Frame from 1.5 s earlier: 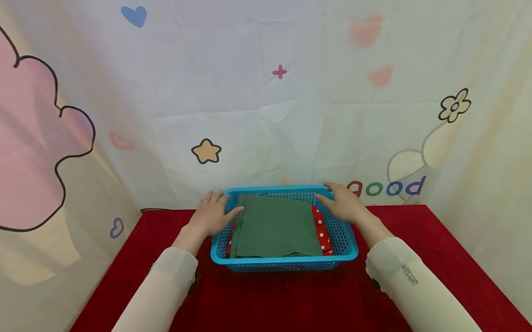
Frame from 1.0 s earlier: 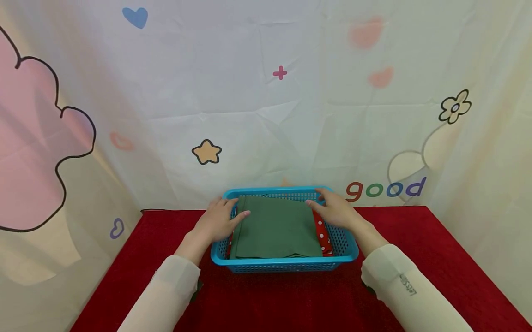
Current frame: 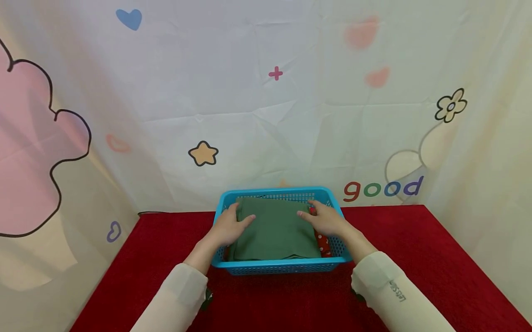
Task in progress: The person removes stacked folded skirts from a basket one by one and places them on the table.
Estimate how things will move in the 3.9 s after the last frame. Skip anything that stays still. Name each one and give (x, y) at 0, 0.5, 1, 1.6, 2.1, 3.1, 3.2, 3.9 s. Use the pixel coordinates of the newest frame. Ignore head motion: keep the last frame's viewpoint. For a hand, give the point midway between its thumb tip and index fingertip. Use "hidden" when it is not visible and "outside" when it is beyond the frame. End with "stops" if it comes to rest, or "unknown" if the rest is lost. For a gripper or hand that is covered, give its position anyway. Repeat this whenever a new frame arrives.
green folded skirt: (274, 229) (274, 229) (274, 230) (278, 228) (279, 228) (277, 225) (276, 225) (259, 218)
left hand: (250, 206) (247, 216) (255, 223) (260, 215) (255, 214) (248, 209) (248, 206) (235, 196)
right hand: (304, 204) (305, 211) (300, 216) (303, 214) (302, 213) (303, 208) (302, 206) (288, 196)

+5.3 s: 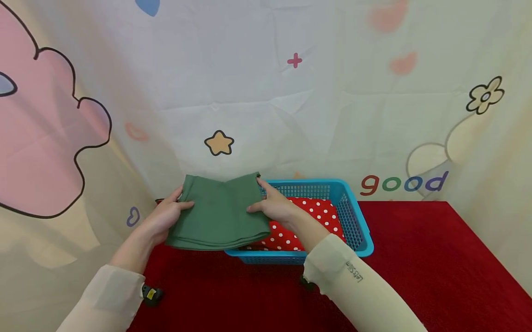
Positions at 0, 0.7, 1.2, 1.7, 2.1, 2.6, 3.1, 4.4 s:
green folded skirt: (219, 213) (196, 219) (184, 225) (174, 231) (170, 236) (172, 235) (175, 237) (177, 242)
left hand: (199, 190) (179, 196) (169, 202) (165, 207) (163, 211) stops
right hand: (256, 191) (236, 198) (223, 200) (212, 206) (208, 212) (207, 217) stops

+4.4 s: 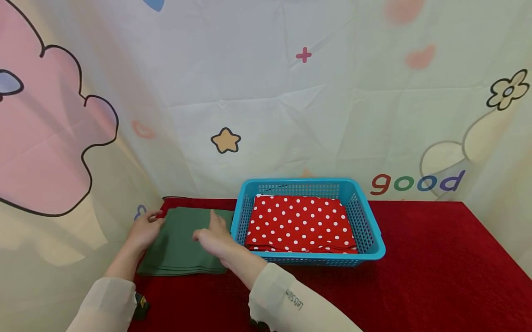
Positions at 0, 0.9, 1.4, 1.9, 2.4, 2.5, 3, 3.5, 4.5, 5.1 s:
left hand: (173, 211) (205, 194) (231, 190) (255, 194) (264, 198) (265, 199) (270, 203) (271, 206) (275, 212) (277, 206)
right hand: (211, 217) (235, 196) (260, 194) (284, 193) (304, 193) (309, 193) (325, 197) (331, 205) (329, 216) (330, 211)

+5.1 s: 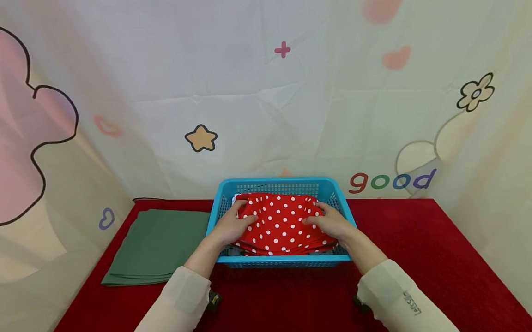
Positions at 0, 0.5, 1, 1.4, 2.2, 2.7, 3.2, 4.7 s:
red skirt with white polka dots: (282, 224) (281, 224) (281, 224) (281, 223) (280, 221) (281, 212) (281, 209) (252, 230)
left hand: (256, 206) (256, 206) (254, 206) (252, 204) (252, 204) (248, 199) (243, 196) (214, 208)
right hand: (309, 210) (310, 208) (310, 208) (309, 208) (312, 204) (315, 197) (318, 195) (301, 196)

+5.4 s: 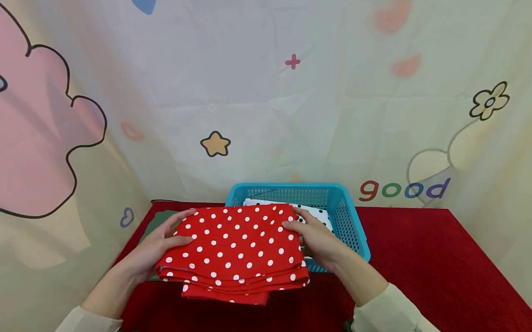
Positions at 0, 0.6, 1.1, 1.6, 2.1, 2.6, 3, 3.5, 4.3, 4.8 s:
red skirt with white polka dots: (235, 249) (213, 267) (194, 283) (172, 298) (162, 307) (159, 314) (150, 318) (148, 321) (157, 311) (152, 302)
left hand: (201, 218) (178, 232) (162, 250) (144, 266) (129, 280) (127, 288) (121, 292) (120, 296) (129, 276) (166, 245)
right hand: (288, 213) (266, 227) (249, 243) (229, 263) (217, 280) (218, 289) (212, 292) (211, 291) (222, 283) (230, 263)

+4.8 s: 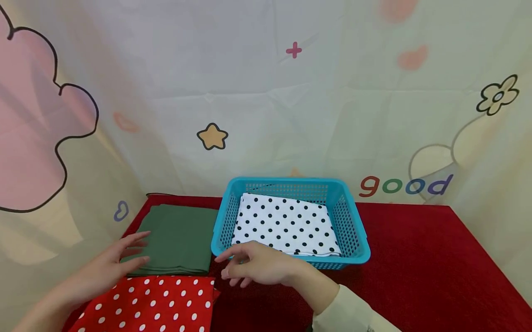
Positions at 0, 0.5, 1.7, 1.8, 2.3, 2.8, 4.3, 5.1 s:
left hand: (161, 241) (192, 226) (254, 199) (254, 201) (257, 206) (260, 209) stops
right hand: (227, 261) (249, 231) (319, 201) (320, 202) (320, 210) (317, 213) stops

